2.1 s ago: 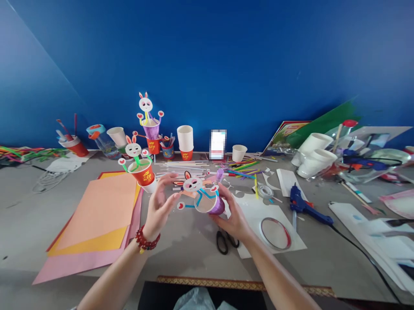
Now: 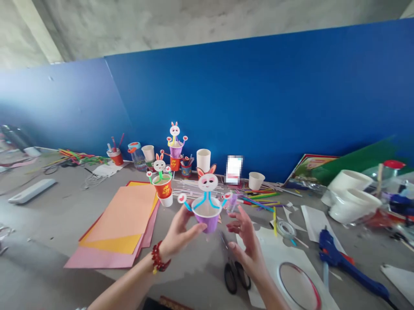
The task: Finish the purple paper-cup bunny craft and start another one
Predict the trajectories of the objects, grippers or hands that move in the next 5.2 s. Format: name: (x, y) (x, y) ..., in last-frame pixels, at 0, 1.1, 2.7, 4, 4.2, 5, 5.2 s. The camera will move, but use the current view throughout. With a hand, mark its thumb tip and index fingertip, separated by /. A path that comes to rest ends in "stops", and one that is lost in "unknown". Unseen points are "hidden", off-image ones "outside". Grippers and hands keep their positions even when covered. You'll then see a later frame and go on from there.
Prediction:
purple paper-cup bunny with blue arms: (207, 215) (149, 137) (147, 156) (164, 179) stops
red paper-cup bunny with green arms: (163, 187) (163, 187) (166, 185) (170, 197) stops
left hand: (204, 223)/(201, 204) (152, 143)/(145, 137) (154, 163)/(144, 151) (166, 188)/(161, 175) (167, 188)/(161, 173) (161, 184)/(159, 176) (162, 185)/(159, 177)
right hand: (233, 239)/(239, 209) (224, 232)/(224, 214) (162, 200)/(175, 172) (164, 207)/(180, 182) stops

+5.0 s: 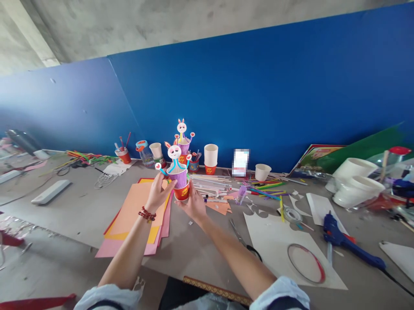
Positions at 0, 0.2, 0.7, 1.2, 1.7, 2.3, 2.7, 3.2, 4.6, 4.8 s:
purple paper-cup bunny with blue arms: (179, 176) (178, 175) (175, 175) (172, 174) (170, 172) stops
red paper-cup bunny with green arms: (182, 192) (181, 191) (181, 191) (177, 188) stops
left hand: (175, 180)/(172, 173) (176, 181)/(172, 174) (178, 184)/(160, 167) (182, 195)/(176, 182) (182, 193)/(176, 183) (181, 194)/(172, 182) (192, 226)/(193, 222) (243, 273)/(252, 266) (268, 284)/(270, 250) (257, 272)/(258, 247)
right hand: (177, 201)/(190, 178) (177, 201)/(190, 178) (178, 202)/(190, 178) (178, 200)/(188, 178) (194, 213)/(202, 186) (215, 237)/(214, 212) (218, 241)/(218, 221) (238, 230)/(225, 226) unknown

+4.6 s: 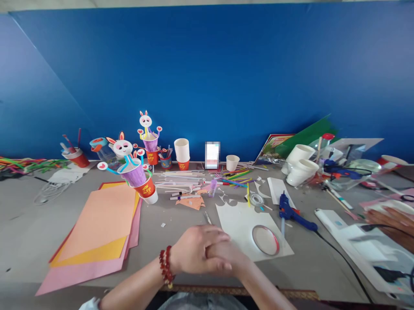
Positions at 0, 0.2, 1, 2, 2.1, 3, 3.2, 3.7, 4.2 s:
small purple glue bottle: (213, 187) (213, 187) (228, 178) stops
left hand: (232, 277)/(235, 241) (223, 267)/(226, 239) (190, 224)/(197, 223) (194, 225)/(200, 226) (194, 226)/(200, 227) (196, 229)/(203, 231) stops

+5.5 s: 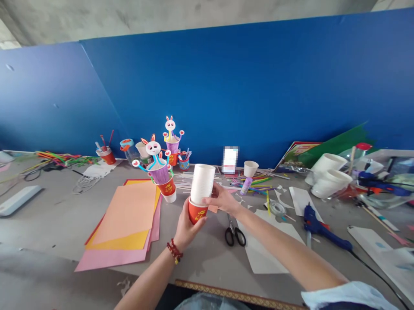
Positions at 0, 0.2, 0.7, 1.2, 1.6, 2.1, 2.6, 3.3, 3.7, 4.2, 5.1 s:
stack of white paper cups: (202, 183) (209, 177) (202, 157) stops
red paper cup: (197, 212) (200, 212) (203, 211) (208, 216) (207, 213) (209, 223) (220, 240) (207, 219) (213, 219) (186, 212) (184, 212)
left hand: (205, 216)/(192, 197) (206, 217)/(194, 198) (206, 217)/(196, 199) (212, 223)/(202, 202) (211, 221)/(201, 202) (214, 233)/(204, 209) (224, 256)/(217, 221) (213, 223)/(209, 205) (217, 230)/(208, 205) (190, 220)/(183, 203) (198, 246)/(200, 241)
right hand: (203, 201)/(201, 186) (210, 181)/(209, 173) (200, 164)/(205, 155) (200, 168)/(204, 155) (202, 162)/(204, 159) (216, 204)/(209, 204) (232, 243)/(224, 225) (241, 240)/(238, 231) (243, 237)/(239, 231) (248, 228)/(242, 225) unknown

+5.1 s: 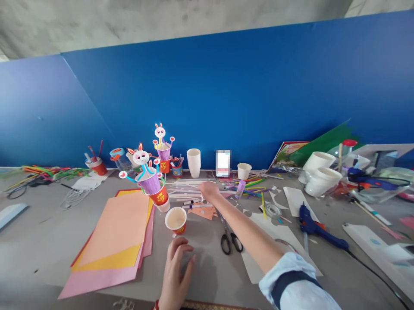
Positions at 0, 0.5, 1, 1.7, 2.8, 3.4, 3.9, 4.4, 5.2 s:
purple paper-cup bunny with blue arms: (149, 183) (149, 183) (151, 182) (154, 182) (156, 179) (156, 180) (160, 180) (157, 179) (156, 179)
white straw: hidden (190, 183) (188, 178) (193, 192) hidden hidden hidden hidden (193, 194)

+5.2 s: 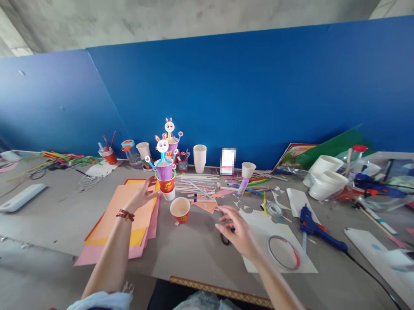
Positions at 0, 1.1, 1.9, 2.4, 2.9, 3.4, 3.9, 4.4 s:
stack of white paper cups: (200, 158) (200, 158) (199, 154) (206, 154) (122, 182) (147, 180) (142, 180) (147, 180)
peach paper sheet: (116, 212) (109, 227) (102, 229) stops
left hand: (159, 191)/(157, 178) (148, 209)/(150, 205) (208, 158)/(192, 150) (215, 156)/(208, 149) (137, 194)/(125, 184) (154, 187)/(145, 177) (149, 189)/(141, 179) (153, 189)/(145, 179)
right hand: (219, 223)/(217, 210) (223, 232)/(220, 226) (231, 229)/(226, 224) (237, 228)/(233, 223) (229, 230)/(226, 225) (233, 233)/(229, 227) (230, 233)/(226, 229) (231, 237)/(227, 233)

